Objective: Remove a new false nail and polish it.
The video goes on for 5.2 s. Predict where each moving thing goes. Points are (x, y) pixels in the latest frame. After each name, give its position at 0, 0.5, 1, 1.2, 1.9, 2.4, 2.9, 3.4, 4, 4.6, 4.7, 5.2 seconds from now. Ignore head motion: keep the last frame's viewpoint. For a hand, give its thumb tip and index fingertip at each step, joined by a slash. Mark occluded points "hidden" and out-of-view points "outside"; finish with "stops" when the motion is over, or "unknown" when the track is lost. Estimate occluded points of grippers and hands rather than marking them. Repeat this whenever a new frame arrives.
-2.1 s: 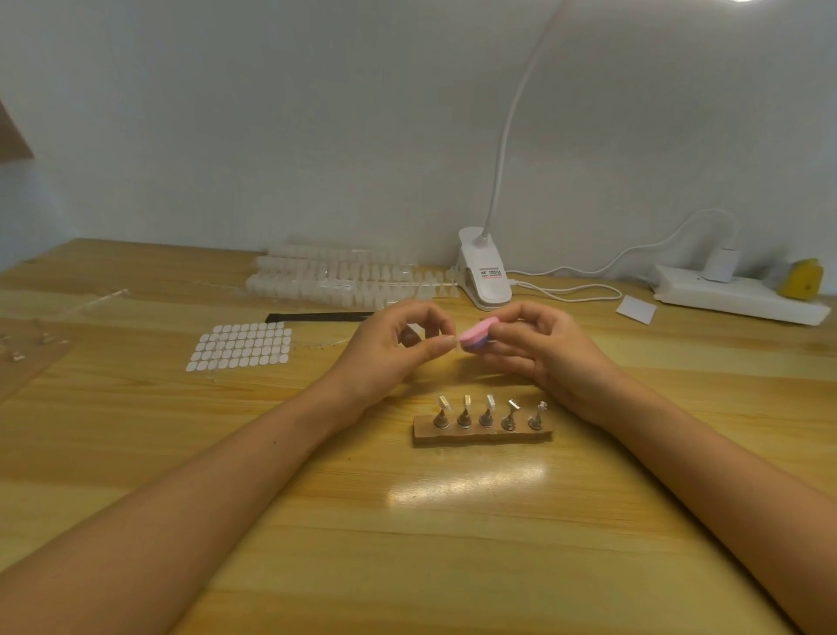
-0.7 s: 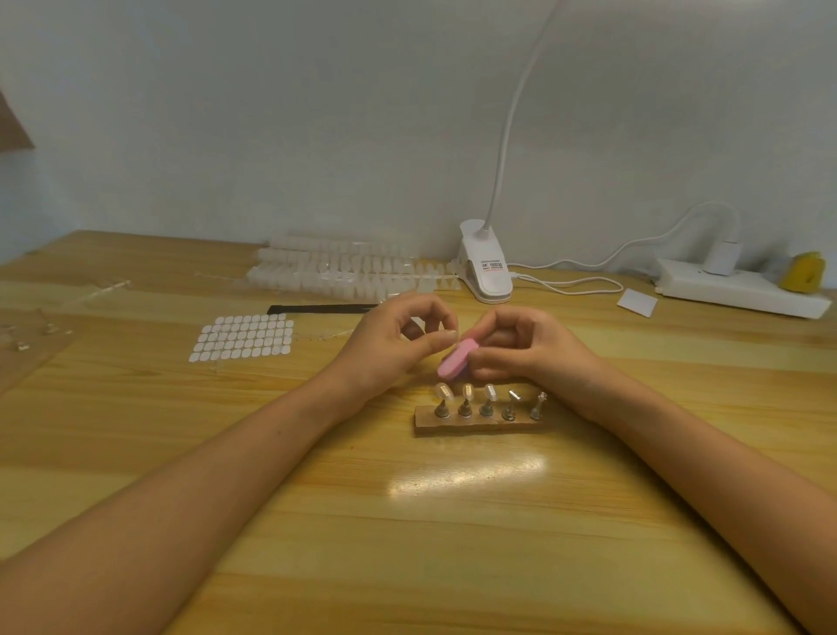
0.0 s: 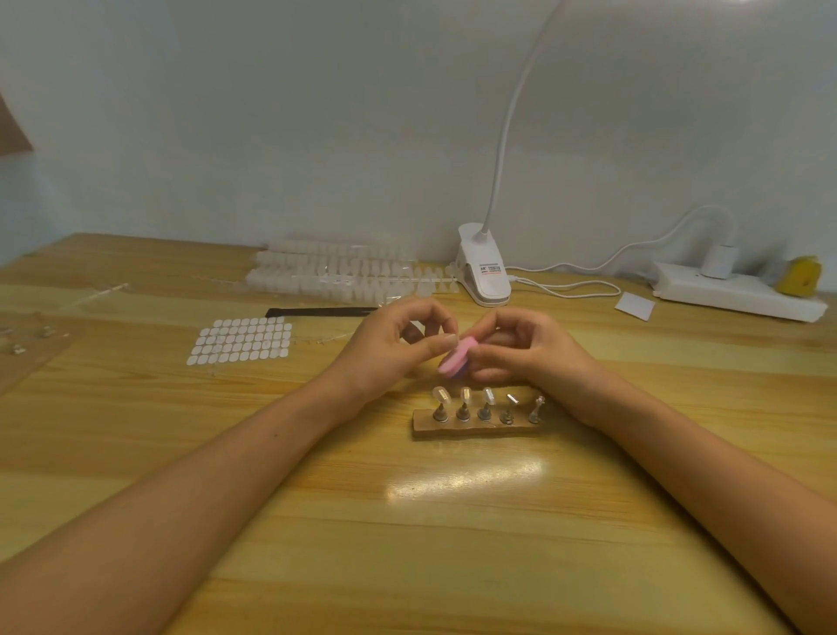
pink and purple nail buffer: (458, 357) (473, 329) (459, 352) (461, 347) (478, 355) (478, 355) (478, 355) (478, 355) hidden hidden hidden hidden
clear false nail: (459, 339) (458, 336) (456, 334) (457, 333) (459, 333) (479, 331) (513, 400) stops
left hand: (457, 336)/(455, 336) (457, 333)/(457, 335) (456, 331)/(456, 334) (456, 331)/(456, 334) (460, 330)/(457, 332) (480, 324)/(484, 336) (538, 416)/(514, 399) (527, 420)/(510, 410) (510, 364)/(498, 362) (421, 344)/(411, 333) (421, 350)/(413, 342) (421, 342)/(408, 334)
right hand: (466, 352)/(464, 342) (476, 334)/(473, 326) (471, 347)/(463, 336) (472, 344)/(468, 333) (490, 349)/(481, 314) (480, 340)/(476, 315) (523, 402)/(519, 381) (513, 403)/(510, 391) (545, 360)/(524, 353) (497, 332)/(495, 316) (479, 329)/(470, 306) (444, 350)/(443, 336)

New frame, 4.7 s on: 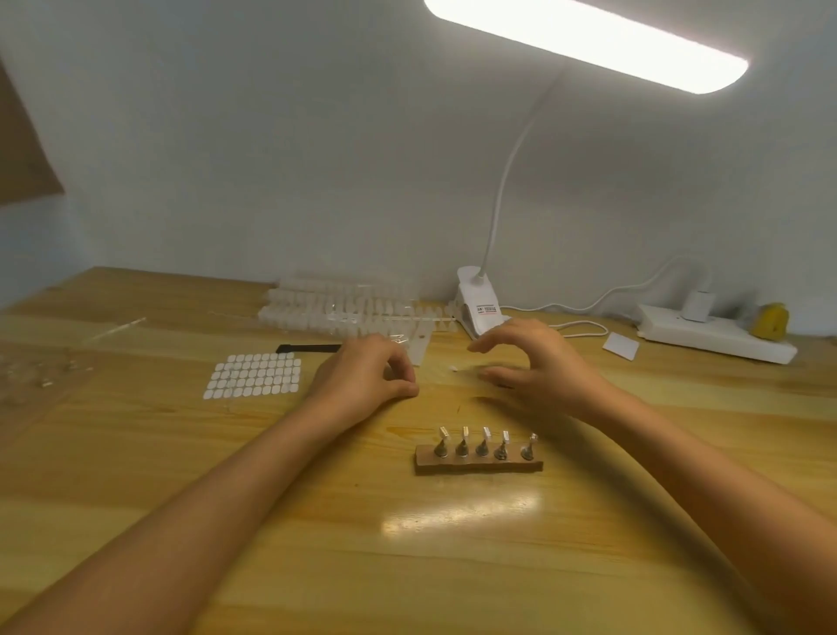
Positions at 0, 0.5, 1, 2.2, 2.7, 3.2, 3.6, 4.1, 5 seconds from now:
clear false nail: hidden hidden hidden (444, 375) (448, 391) (451, 389) (454, 386) (452, 378) (453, 378)
left hand: (422, 387)/(415, 380) (422, 379)/(410, 372) (421, 384)/(412, 376) (440, 374)/(444, 367) (451, 385)/(450, 380) (451, 386)/(452, 383) (457, 383)/(453, 379) (455, 375)/(449, 374) (456, 375)/(451, 375)
right hand: (476, 368)/(468, 346) (443, 387)/(442, 373) (446, 396)/(446, 378) (469, 395)/(462, 379) (462, 399)/(460, 382) (465, 392)/(458, 376) (468, 394)/(459, 377) (474, 381)/(467, 368) (470, 382)/(466, 371)

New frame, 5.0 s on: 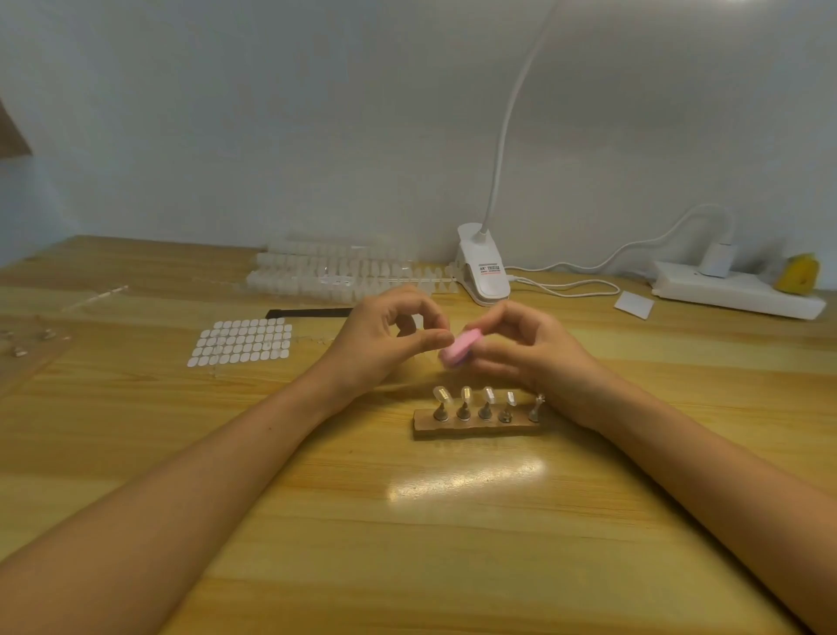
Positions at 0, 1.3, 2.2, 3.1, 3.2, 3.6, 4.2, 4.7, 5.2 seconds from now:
pink and purple nail buffer: (460, 347) (473, 329) (454, 357) (470, 335) (456, 362) (463, 343) (479, 324) (492, 354) (492, 354)
clear false nail: (452, 338) (457, 343) (454, 342) (455, 340) (455, 341) (455, 341) (457, 337) (483, 321) (533, 337)
left hand: (456, 334)/(450, 335) (459, 344)/(455, 343) (454, 340)/(450, 339) (454, 338)/(447, 340) (455, 340)/(448, 341) (456, 341)/(450, 340) (463, 338)/(453, 341) (488, 318)/(479, 333) (541, 322)/(533, 345)
right hand: (472, 342)/(467, 331) (477, 338)/(477, 325) (463, 350)/(461, 340) (476, 333)/(473, 325) (465, 351)/(463, 341) (470, 336)/(467, 329) (490, 318)/(493, 312) (467, 339)/(461, 311) (524, 344)/(523, 324)

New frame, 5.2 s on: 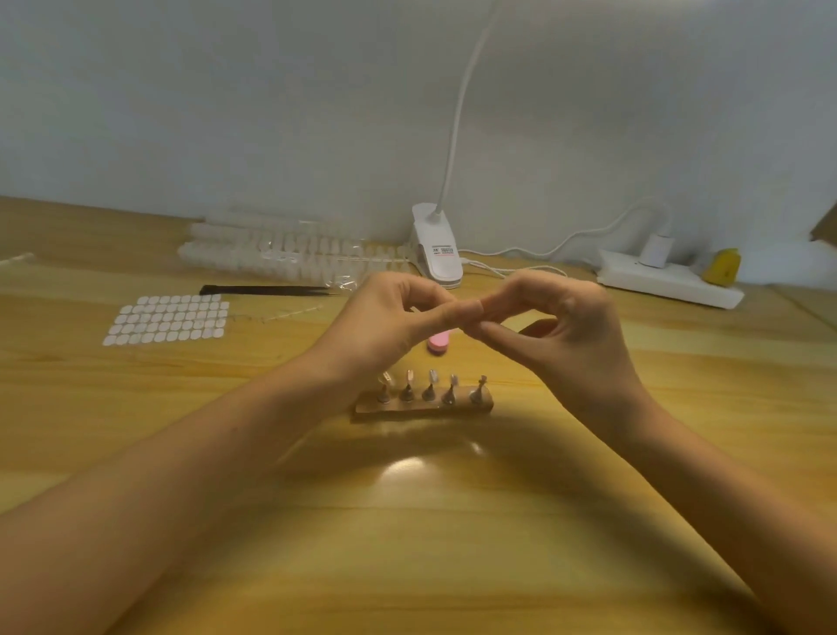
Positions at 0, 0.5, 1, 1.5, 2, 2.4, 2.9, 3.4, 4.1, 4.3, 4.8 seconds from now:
rectangular wooden nail stand: (424, 403) hidden hidden hidden hidden hidden (426, 404) (503, 417) outside outside outside
clear false nail: (454, 381) (454, 381) (454, 381) (454, 381) (454, 381) (454, 381) (452, 387) (531, 398) hidden hidden hidden
clear false nail: (476, 318) (487, 374) (484, 381) (480, 381) (482, 379) (482, 383) (481, 388) (561, 401) hidden hidden hidden
left hand: (484, 303)/(477, 326) (498, 391)/(483, 374) (499, 387)/(475, 380) (500, 390)/(472, 382) (497, 388)/(473, 380) (495, 384)/(471, 378) (383, 421)/(381, 390) (438, 430)/(450, 364) (650, 367)/(652, 359) (639, 367)/(651, 357) (637, 361)/(648, 355)
right hand: (466, 324)/(467, 304) (490, 381)/(491, 369) (483, 385)/(483, 374) (484, 385)/(480, 378) (484, 361)/(483, 366) (474, 364)/(484, 375) (474, 411)/(465, 386) (550, 428)/(543, 404) outside outside outside

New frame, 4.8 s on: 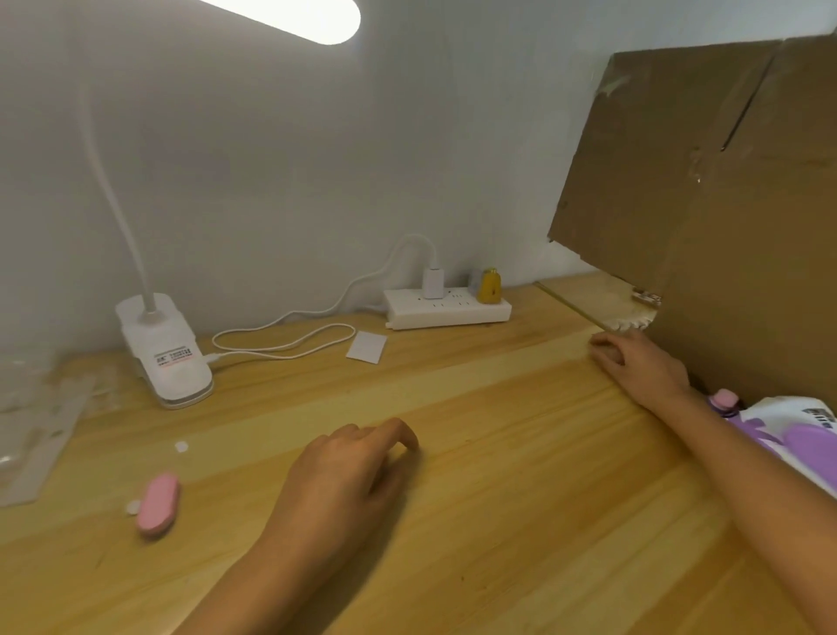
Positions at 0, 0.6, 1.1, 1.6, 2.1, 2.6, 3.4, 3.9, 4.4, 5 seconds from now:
clear plastic strip of false nails: (70, 530) (70, 530) (70, 530) (70, 530) (70, 530) (70, 530) (92, 520) (99, 526) (49, 501) (41, 471)
left hand: (410, 445)/(421, 431) (344, 497)/(353, 489) unknown
right hand: (593, 348)/(596, 343) (353, 464)/(331, 459) outside unknown

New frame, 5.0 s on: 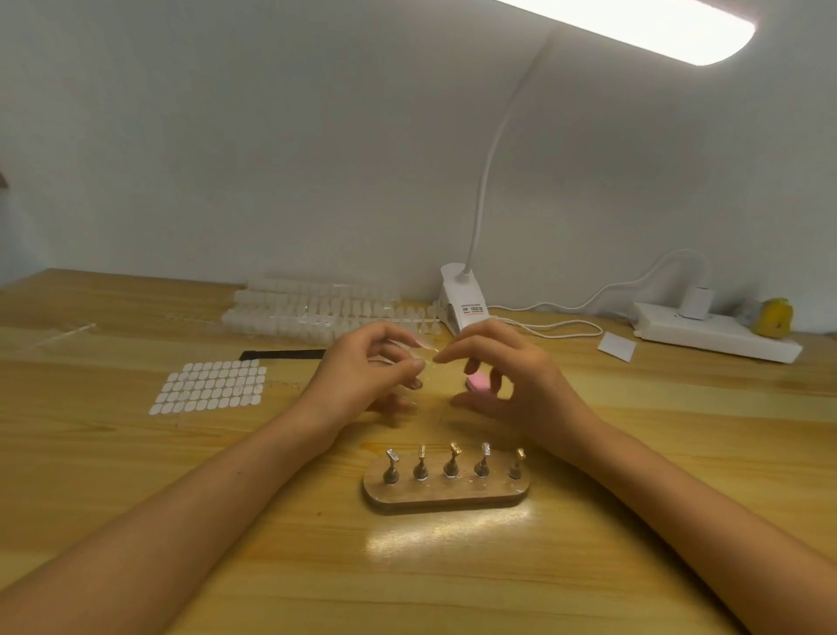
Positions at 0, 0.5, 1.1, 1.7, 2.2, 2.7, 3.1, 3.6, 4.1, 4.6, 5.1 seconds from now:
pink and purple nail buffer: (479, 384) hidden hidden hidden (489, 378) (465, 368) (450, 383) (449, 385) (452, 382) (457, 376) (459, 371)
clear false nail: hidden hidden hidden hidden (438, 412) (432, 380) stops
clear plastic strip of false nails: (422, 350) (454, 359) (447, 374) (444, 397) hidden hidden hidden hidden hidden hidden hidden
left hand: (423, 360)/(421, 339) (434, 360)/(437, 357) (429, 375)/(415, 373) (401, 340)/(404, 357) (443, 402)/(435, 399) (435, 376)/(427, 375) (435, 375)/(436, 373) stops
right hand: (453, 398)/(438, 361) (456, 364)/(458, 350) (462, 371)/(466, 378) (455, 390)/(455, 391) (481, 386)/(488, 366) (468, 370)/(456, 357) (456, 384)/(447, 362) (453, 387)/(455, 372) (456, 383)/(459, 371) (462, 378)/(463, 365) (463, 378)/(464, 364)

